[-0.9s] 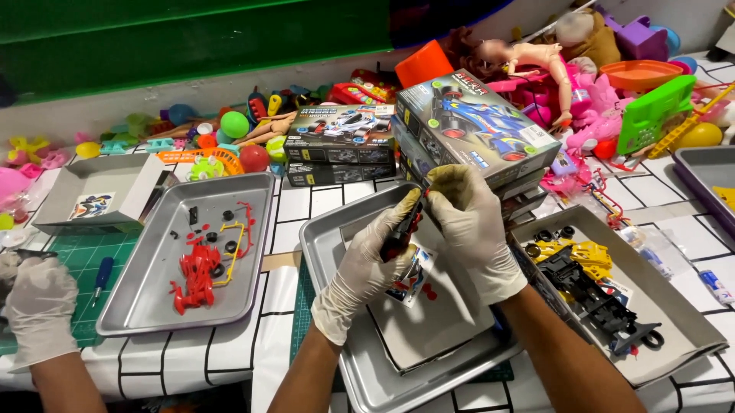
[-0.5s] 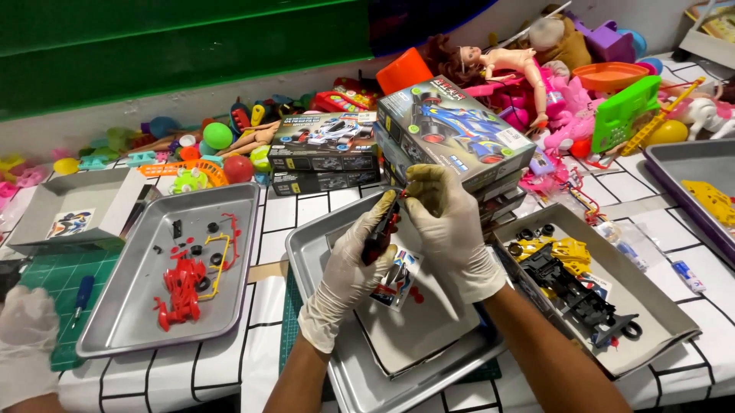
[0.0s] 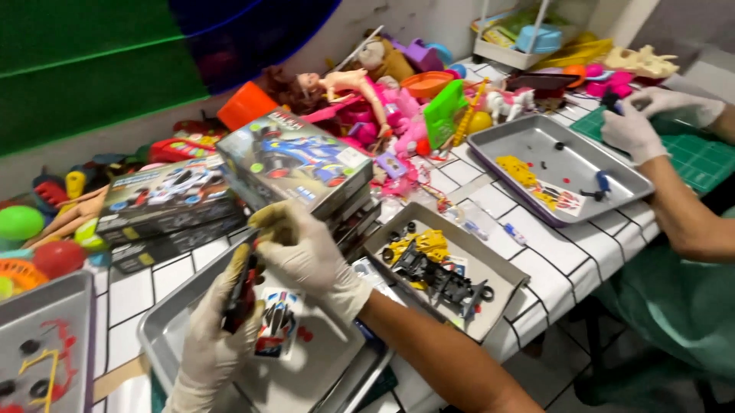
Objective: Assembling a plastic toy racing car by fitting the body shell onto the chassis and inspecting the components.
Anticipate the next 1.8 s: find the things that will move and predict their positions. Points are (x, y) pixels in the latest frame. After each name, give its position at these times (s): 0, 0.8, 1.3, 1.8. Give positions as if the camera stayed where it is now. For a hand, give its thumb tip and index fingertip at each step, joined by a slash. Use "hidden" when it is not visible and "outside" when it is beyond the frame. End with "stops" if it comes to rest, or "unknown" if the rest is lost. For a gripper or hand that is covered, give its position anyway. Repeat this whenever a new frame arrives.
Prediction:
black and red toy car chassis: (240, 289) (224, 293) (225, 292) (225, 286)
left hand: (258, 305)/(240, 256) (214, 266)/(233, 271) (216, 285)/(215, 268) (228, 295)/(214, 266)
right hand: (261, 249)/(255, 224) (243, 259)/(234, 242) (247, 257)/(234, 239) (246, 259)/(232, 236)

